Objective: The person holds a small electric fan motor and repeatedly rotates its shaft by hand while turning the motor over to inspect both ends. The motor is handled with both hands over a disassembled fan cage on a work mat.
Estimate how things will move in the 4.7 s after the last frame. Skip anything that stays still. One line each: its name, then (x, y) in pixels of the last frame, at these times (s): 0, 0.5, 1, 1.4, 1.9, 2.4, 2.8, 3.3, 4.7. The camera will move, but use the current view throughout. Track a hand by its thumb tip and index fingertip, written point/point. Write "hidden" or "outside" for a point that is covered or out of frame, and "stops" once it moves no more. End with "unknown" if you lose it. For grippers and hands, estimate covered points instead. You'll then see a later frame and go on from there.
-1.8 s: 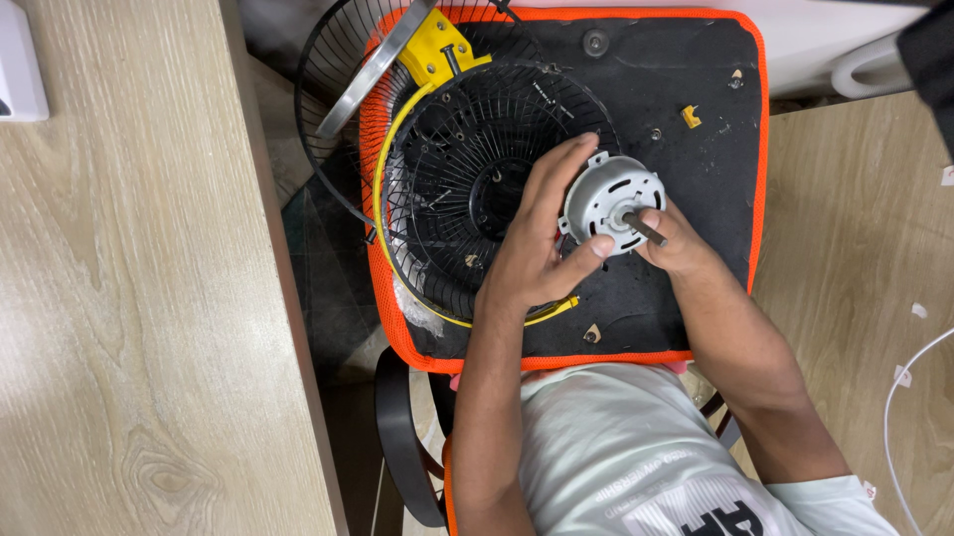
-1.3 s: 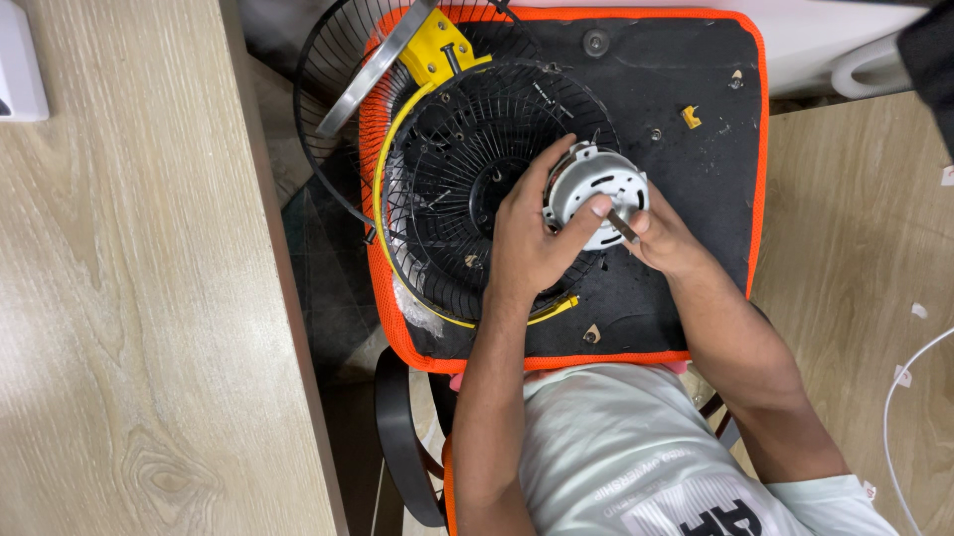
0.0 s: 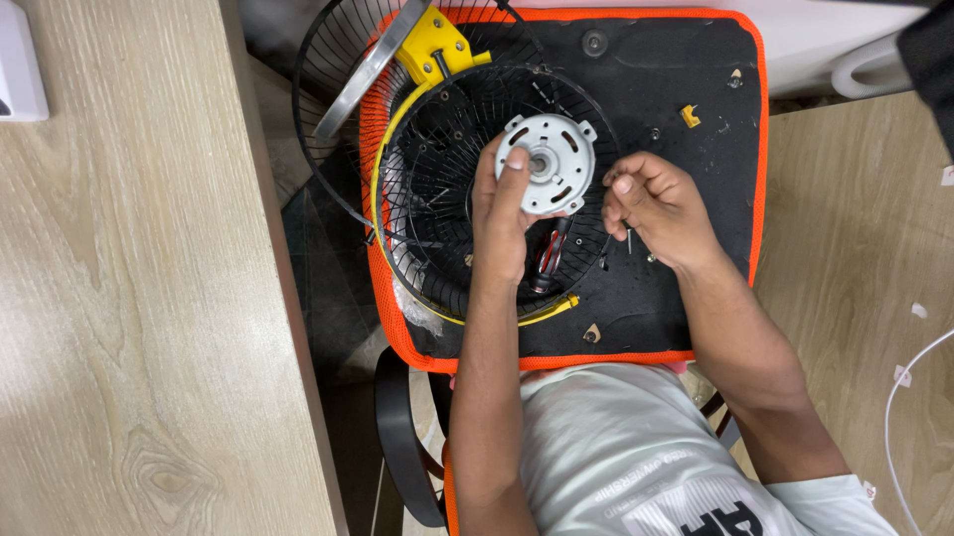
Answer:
silver electric fan motor: (544, 164) (569, 164) (570, 162) (570, 163) (570, 164) (571, 166) (568, 167) (565, 171) (558, 173)
long silver screw: (619, 180) (627, 175) (653, 196) (647, 214) (638, 216) (635, 212) (614, 201) hidden hidden
left hand: (516, 153)/(529, 132) (557, 155)/(540, 129) (563, 157)/(536, 130) (557, 156)/(536, 131) (555, 158)/(538, 132) (558, 162)/(535, 134) (552, 158)/(535, 132) (546, 163)/(531, 134) (539, 167)/(526, 135)
right hand: (623, 177)/(608, 185) (628, 180)/(616, 174) (605, 211)/(622, 200) (593, 217)/(620, 192) (581, 218)/(612, 197) (579, 214)/(608, 195) (600, 208)/(630, 203) (632, 169)/(642, 165) (572, 247)/(579, 222)

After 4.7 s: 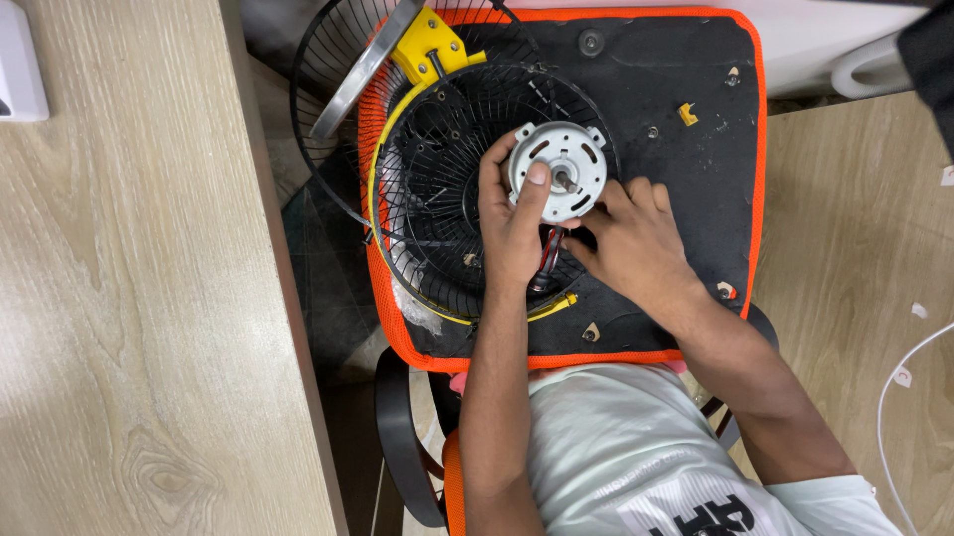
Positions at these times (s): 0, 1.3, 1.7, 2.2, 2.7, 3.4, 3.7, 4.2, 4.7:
left hand: (538, 167)/(525, 135) (491, 165)/(522, 139) (491, 166)/(523, 140) (494, 163)/(522, 134) (499, 162)/(527, 140) (526, 169)/(522, 140) (539, 169)/(523, 140) (545, 168)/(522, 139) (552, 171)/(523, 139)
right hand: (571, 247)/(579, 222) (582, 210)/(589, 202) (573, 209)/(583, 201) (576, 217)/(588, 207) (570, 218)/(585, 206) (600, 202)/(587, 192) (595, 203)/(586, 197) (599, 199)/(589, 199) (603, 197)/(601, 182)

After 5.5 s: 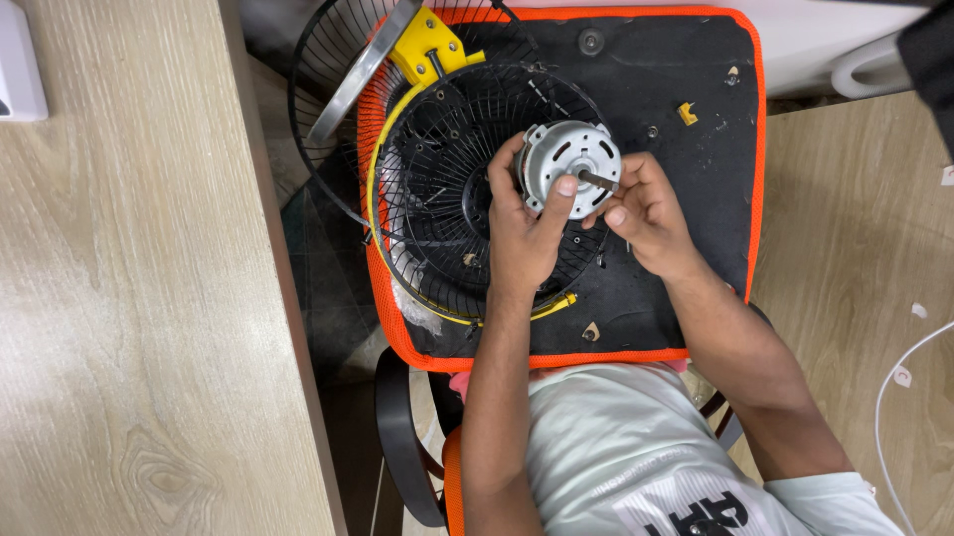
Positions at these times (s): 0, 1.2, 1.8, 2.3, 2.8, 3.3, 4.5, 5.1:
silver electric fan motor: (569, 170) (594, 171) (589, 157) (586, 149) (575, 139) (564, 136) (557, 138) (571, 141)
left hand: (568, 177)/(527, 137) (617, 218)/(550, 123) (608, 205)/(595, 142) (584, 201)/(616, 177) (588, 190)/(606, 159) (584, 174)/(587, 152) (572, 181)/(540, 152) (582, 190)/(577, 177)
right hand: (612, 207)/(603, 173) (614, 189)/(606, 143) (628, 173)/(611, 153) (641, 177)/(626, 132) (645, 182)/(634, 139) (638, 174)/(643, 138) (584, 245)/(595, 205) (624, 192)/(629, 181)

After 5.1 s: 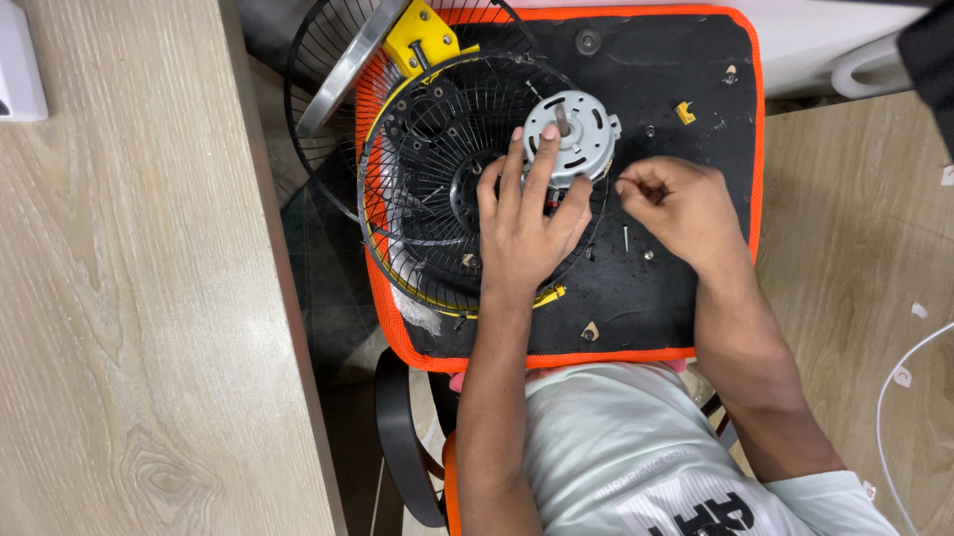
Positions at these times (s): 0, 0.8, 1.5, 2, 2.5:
right hand: (623, 190)/(629, 178) (595, 202)/(606, 194) (591, 202)/(606, 190) (583, 199)/(623, 180) (584, 200)/(633, 166)

